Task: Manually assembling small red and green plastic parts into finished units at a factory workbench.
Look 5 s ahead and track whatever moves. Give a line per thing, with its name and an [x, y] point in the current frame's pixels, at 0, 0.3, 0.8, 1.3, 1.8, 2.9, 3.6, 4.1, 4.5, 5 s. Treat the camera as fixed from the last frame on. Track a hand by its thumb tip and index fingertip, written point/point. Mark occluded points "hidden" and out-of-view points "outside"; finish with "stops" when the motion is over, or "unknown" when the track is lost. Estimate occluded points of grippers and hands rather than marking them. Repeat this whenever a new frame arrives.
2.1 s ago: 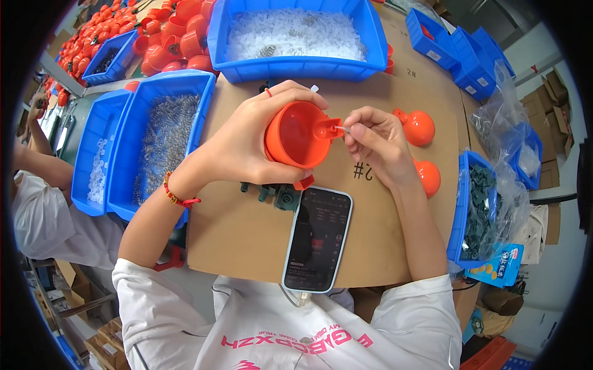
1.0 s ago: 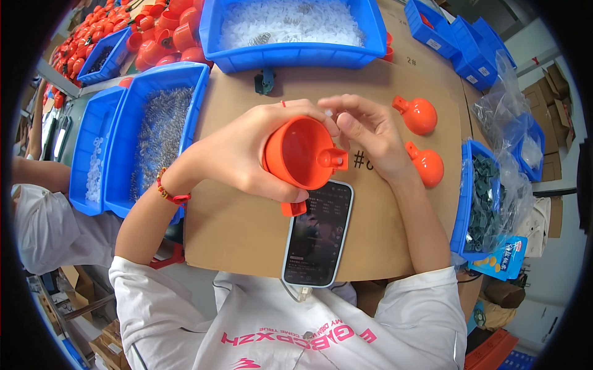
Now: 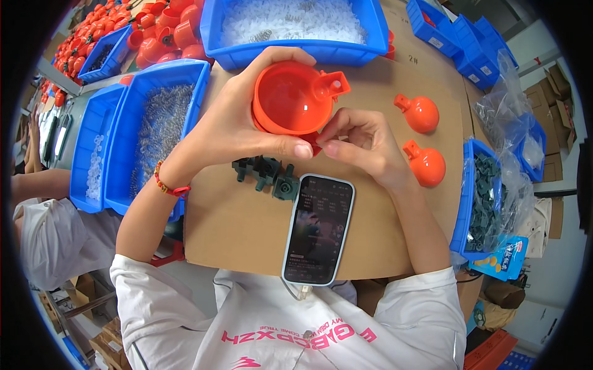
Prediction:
stacked pair of red plastic cups: [294, 100] [298, 104] [296, 103] [241, 53] [181, 32] [183, 31] [202, 41] [202, 44] [201, 43] [193, 43]
dark green plastic valve housing: [266, 170] [266, 170] [266, 170] [266, 170] [256, 138] [261, 136] stops
left hand: [310, 169]/[307, 61] [319, 157]/[314, 62] [319, 151]/[315, 62] [268, 68]/[249, 20] [182, 20]/outside [192, 18]/outside [204, 28]/[207, 3] [214, 35]/[212, 7] [205, 29]/[208, 9] [198, 29]/[201, 6]
right hand: [325, 148]/[320, 142] [325, 147]/[319, 121] [318, 152]/[316, 132] [289, 159]/[299, 135] [276, 114]/[279, 91] [322, 28]/[319, 13] [318, 21]/[311, 11] [321, 24]/[326, 23] [326, 25]/[328, 22] [322, 5]/[326, 1]

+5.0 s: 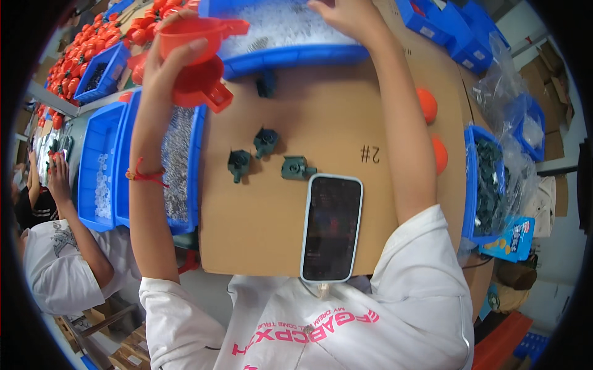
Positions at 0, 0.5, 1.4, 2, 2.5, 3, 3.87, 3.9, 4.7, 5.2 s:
stacked pair of red plastic cups: [192, 54] [191, 50] [190, 47] hidden hidden [223, 78] [184, 44] [184, 44] [197, 48] [205, 47]
left hand: [196, 40]/[196, 17] [201, 41]/[193, 16] [197, 36]/[190, 13] [210, 25]/[222, 9] [216, 34]/[227, 16] [228, 31]/[220, 6] [204, 31]/[182, 8] [204, 34]/[182, 10] [221, 45]/[198, 14] [231, 51]/[207, 13]
right hand: [314, 6]/[317, 2] [317, 8]/[316, 9] [322, 16]/[314, 9] [379, 329]/[351, 321] [301, 268]/[299, 257] [288, 261]/[288, 254] outside outside [337, 9]/[330, 3] [347, 28]/[343, 26]

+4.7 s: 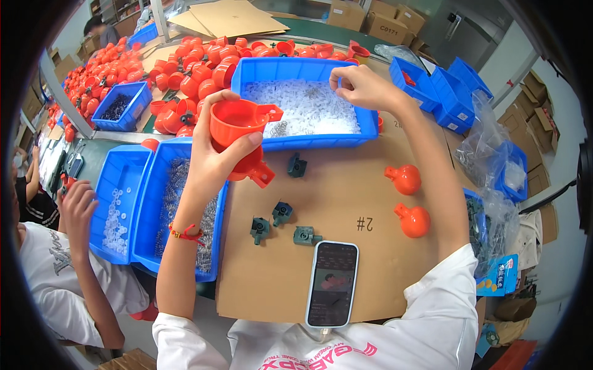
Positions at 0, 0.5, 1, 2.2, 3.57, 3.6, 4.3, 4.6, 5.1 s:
stacked pair of red plastic cups: [238, 131] [246, 133] [259, 138] [251, 136] [275, 165] [275, 164] [260, 148] [231, 123] [229, 120]
small metal spring: hidden hidden [293, 119] [287, 120] [323, 162] [323, 162] [305, 137] [266, 89] [263, 86]
small metal spring: hidden hidden hidden hidden [290, 126] [290, 126] [319, 95] [278, 162] [260, 163]
left hand: [260, 135]/[238, 96] [268, 142]/[246, 98] [279, 161]/[254, 108] [270, 150]/[247, 105] [280, 193]/[290, 151] [280, 192]/[290, 151] [270, 166]/[274, 131] [255, 135]/[235, 103] [253, 127]/[235, 100]
right hand: [344, 95]/[338, 88] [350, 112]/[347, 109] [300, 117]/[297, 112] [306, 118]/[308, 117] [284, 114]/[284, 114] [287, 115]/[285, 113] [326, 95]/[324, 86] [288, 160]/[293, 151] [265, 162]/[274, 153]

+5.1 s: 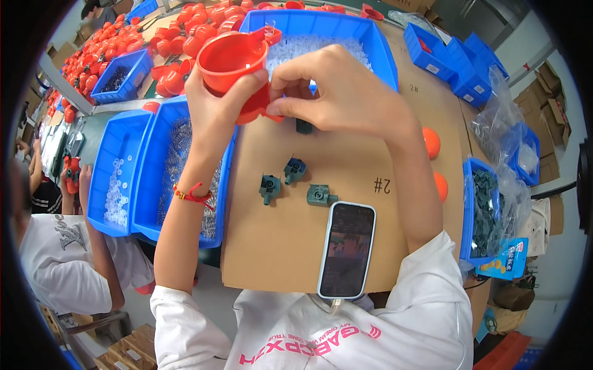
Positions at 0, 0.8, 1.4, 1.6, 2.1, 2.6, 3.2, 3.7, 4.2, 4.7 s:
stacked pair of red plastic cups: [233, 67] [288, 98] [328, 121] [341, 126] [352, 137] [343, 141] [331, 128] [285, 95] [258, 89] [330, 142]
dark green plastic valve housing: [319, 195] [361, 174] [385, 171] [377, 188] [370, 185] [360, 188] [346, 192] [320, 143] [301, 132] [342, 207]
dark green plastic valve housing: [295, 169] [295, 169] [295, 169] [295, 169] [295, 169] [295, 169] [295, 169] [295, 169] [325, 160] [394, 146]
small metal spring: [271, 31] [322, 65] [360, 100] [366, 108] [365, 120] [360, 124] [354, 117] [361, 125] [369, 132] [375, 138]
small metal spring: [269, 111] [323, 152] [346, 184] hidden hidden hidden hidden hidden hidden hidden
left hand: [261, 72]/[240, 47] [301, 112]/[292, 80] [352, 150]/[330, 98] [363, 153]/[343, 96] [373, 172]/[340, 109] [374, 176]/[345, 101] [367, 148]/[340, 107] [317, 87]/[299, 66] [278, 83]/[263, 64] [346, 179]/[343, 125]
right hand: [275, 109]/[285, 101] [362, 152]/[362, 156] [376, 183]/[384, 162] [370, 202]/[386, 176] [360, 200]/[376, 181] [352, 190]/[365, 167] [338, 185]/[343, 162] [340, 167]/[339, 141] [325, 171]/[319, 157] [382, 160]/[391, 136]

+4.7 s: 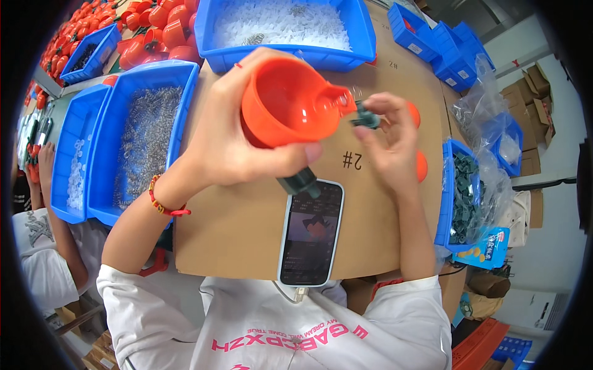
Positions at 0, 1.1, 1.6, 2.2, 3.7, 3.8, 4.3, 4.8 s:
stacked pair of red plastic cups: [287, 104] [312, 144] [313, 134] outside hidden hidden hidden hidden
red plastic cup: [413, 115] [413, 115] [413, 115] [413, 115] [420, 133] [409, 114] [310, 76] [271, 79]
red plastic cup: [421, 166] [421, 166] [421, 166] [421, 166] [450, 137] [447, 125] [347, 115] [274, 121]
dark green plastic valve housing: [298, 181] hidden [309, 200] [177, 0] hidden hidden hidden hidden
dark green plastic valve housing: [367, 116] [360, 143] [367, 163] outside hidden hidden hidden hidden
small metal spring: [344, 100] [343, 148] hidden hidden hidden hidden hidden hidden
left hand: [306, 147]/[304, 84] [318, 185]/[318, 119] [335, 167]/[318, 131] outside [327, 125]/[331, 62] [332, 150]/[337, 85] [289, 109]/[298, 73] [291, 91]/[288, 73]
right hand: [353, 131]/[365, 105] [349, 164]/[345, 122] [337, 160]/[347, 131] [376, 128]/[397, 92] [426, 148]/[436, 97] [413, 130]/[429, 76] [299, 119]/[340, 50] [291, 130]/[290, 99]

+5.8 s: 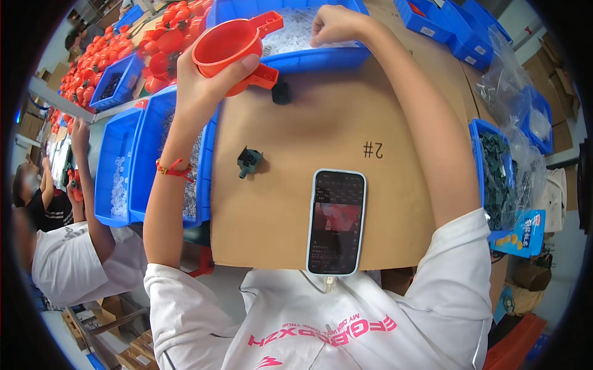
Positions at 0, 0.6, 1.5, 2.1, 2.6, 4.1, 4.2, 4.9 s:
red plastic cup: [228, 48] [245, 55] [256, 61] [264, 70] [294, 112] [301, 112] [301, 113] [312, 134]
red plastic cup: [239, 81] [254, 92] [266, 101] [278, 107] [298, 143] [292, 141] [292, 141] [288, 150]
small white plastic pin: hidden hidden hidden hidden [355, 122] [371, 110] [371, 110] [366, 135]
left hand: [255, 59]/[242, 33] [273, 72]/[260, 41] [285, 85]/[270, 46] [295, 101]/[283, 56] [314, 151]/[314, 90] [315, 148]/[316, 97] [315, 148]/[316, 97] [318, 166]/[323, 113]
right hand: [315, 41]/[319, 36] [320, 36]/[317, 36] [324, 24]/[319, 24] [346, 38]/[348, 36] [366, 121]/[361, 107] [375, 110]/[372, 110] [375, 111]/[372, 111] [377, 137]/[365, 132]

